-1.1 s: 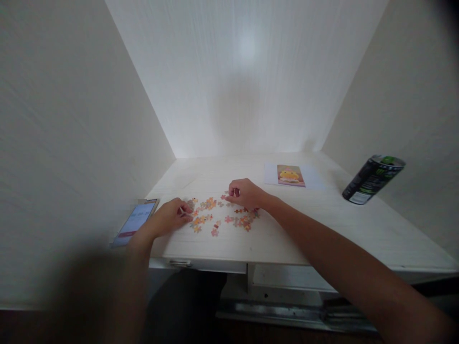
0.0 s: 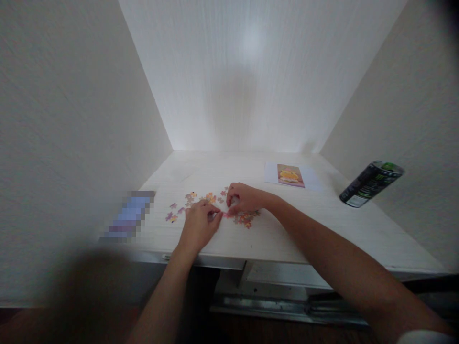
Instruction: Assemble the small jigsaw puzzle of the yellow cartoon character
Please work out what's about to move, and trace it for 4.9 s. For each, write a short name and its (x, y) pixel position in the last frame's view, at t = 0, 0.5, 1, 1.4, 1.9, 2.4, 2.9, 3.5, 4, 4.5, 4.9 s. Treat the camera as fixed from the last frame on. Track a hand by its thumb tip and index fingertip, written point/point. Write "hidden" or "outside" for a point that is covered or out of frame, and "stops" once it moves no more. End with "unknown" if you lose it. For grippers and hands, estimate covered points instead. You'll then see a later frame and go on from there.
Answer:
left hand: (221, 213)/(221, 215) (222, 214)/(222, 214) (224, 215)/(223, 217) (212, 220)/(215, 219) (221, 224)/(225, 215) (210, 219)/(211, 214) (224, 227)/(225, 216) (229, 234)/(230, 223) (228, 233)/(229, 224) stops
right hand: (228, 216)/(229, 209) (228, 218)/(226, 206) (228, 218)/(227, 205) (229, 203)/(231, 196) (249, 196)/(247, 193) (256, 190)/(255, 190) (248, 199)/(245, 197) (237, 200)/(231, 200) (234, 202)/(229, 200) (228, 205)/(224, 201) (228, 205)/(223, 202)

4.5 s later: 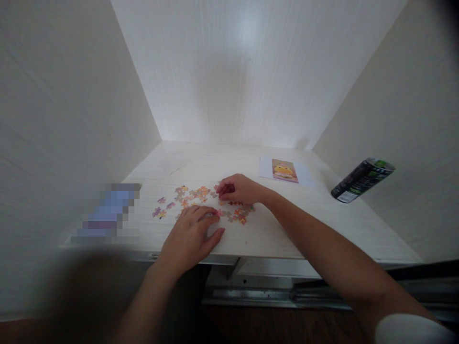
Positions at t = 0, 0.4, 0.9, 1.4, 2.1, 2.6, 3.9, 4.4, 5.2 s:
left hand: (221, 230)/(223, 220) (221, 230)/(221, 223) (195, 210)/(195, 219) (164, 216)/(171, 222) (199, 239)/(201, 235) (211, 233)/(213, 225) (218, 236)/(221, 221) stops
right hand: (222, 201)/(217, 196) (221, 200)/(216, 197) (234, 193)/(236, 189) (244, 216)/(239, 209) (238, 218)/(233, 218) (234, 220)/(234, 216) (226, 220)/(224, 216) stops

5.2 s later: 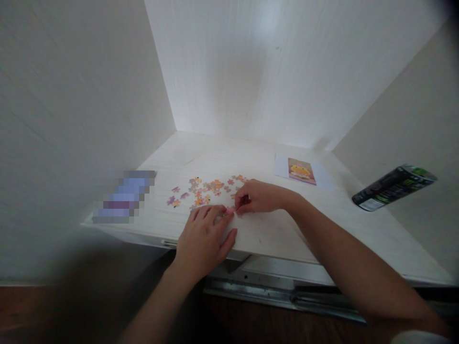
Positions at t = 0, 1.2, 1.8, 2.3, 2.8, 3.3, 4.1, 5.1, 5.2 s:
left hand: (233, 231)/(235, 214) (187, 198)/(192, 194) (193, 196)/(192, 195) (185, 197)/(185, 197) (177, 208)/(172, 214) (180, 193)/(175, 199) (204, 192)/(206, 189) (202, 189)/(204, 184) (202, 188)/(203, 184)
right hand: (240, 213)/(239, 214) (232, 199)/(237, 198) (241, 173)/(243, 177) (240, 175)/(242, 179) (251, 165)/(254, 172) (244, 173)/(243, 175) (251, 181)/(244, 178) (256, 177)/(263, 181) (254, 176)/(266, 181)

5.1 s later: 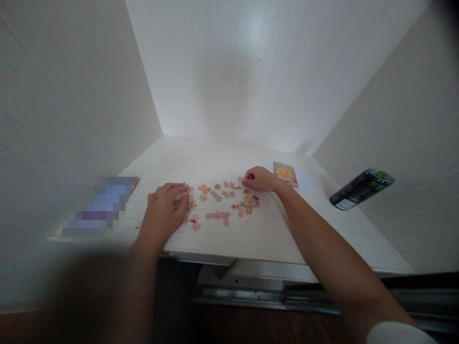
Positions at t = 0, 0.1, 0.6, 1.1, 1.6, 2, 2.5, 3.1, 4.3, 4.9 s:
left hand: (187, 196)/(190, 190) (187, 194)/(189, 190) (187, 193)/(188, 191) (187, 194)/(189, 192) (177, 190)/(180, 188) (127, 207)/(130, 205) (146, 210)/(154, 207) (156, 221)/(160, 221) (143, 202)/(147, 201) (170, 196)/(168, 196)
right hand: (243, 182)/(250, 185) (241, 181)/(252, 185) (244, 195)/(248, 192) (248, 208)/(247, 192) (239, 212)/(236, 209) (231, 209)/(234, 209) (229, 206)/(241, 208) (229, 202)/(240, 207) (231, 196)/(242, 201) (232, 193)/(241, 199)

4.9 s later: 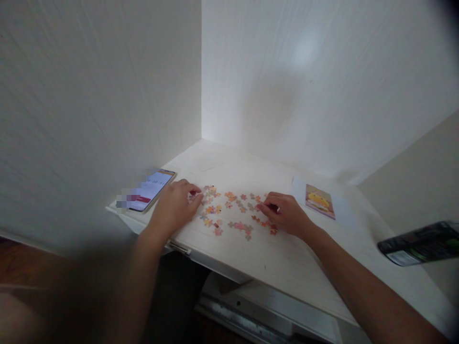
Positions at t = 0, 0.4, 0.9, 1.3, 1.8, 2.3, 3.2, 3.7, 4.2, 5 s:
yellow and pink jigsaw piece: (172, 216) (172, 216) (172, 216) (172, 216) (172, 216) (180, 209) (195, 195) (183, 214) stops
left hand: (202, 195)/(199, 194) (211, 199)/(210, 199) (208, 195)/(208, 195) (176, 196)/(172, 197) (176, 197)/(174, 197) (182, 212)/(190, 208) (190, 201)/(195, 194) (179, 216)/(184, 211) (178, 223)/(182, 217) (181, 217)/(183, 213)
right hand: (260, 206)/(268, 214) (261, 204)/(269, 213) (266, 199)/(272, 207) (268, 214)/(270, 216) (267, 225)/(266, 226) (262, 216)/(264, 216) (195, 193)/(201, 190) (193, 227)/(191, 225) stops

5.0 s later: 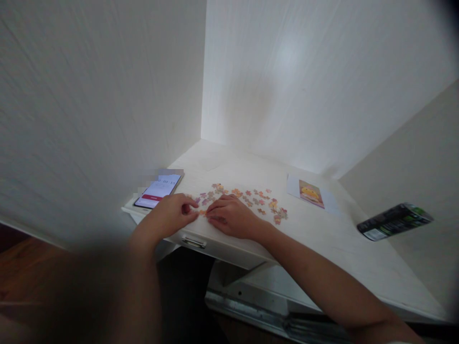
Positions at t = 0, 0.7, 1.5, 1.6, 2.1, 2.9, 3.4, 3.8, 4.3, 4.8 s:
left hand: (199, 212)/(198, 209) (203, 214)/(201, 213) (195, 212)/(199, 210) (191, 211)/(197, 211) (191, 209)/(202, 204) (221, 241)/(220, 220) (215, 263)/(196, 244) (208, 260)/(186, 240) (199, 263)/(183, 260) (206, 266)/(197, 255)
right hand: (211, 222)/(207, 221) (212, 221)/(208, 219) (211, 223)/(206, 218) (212, 222)/(207, 218) (212, 221)/(208, 222) (247, 175)/(243, 174) (257, 173)/(254, 168) (256, 173)/(253, 171) (270, 167)/(266, 168) (271, 187)/(266, 186)

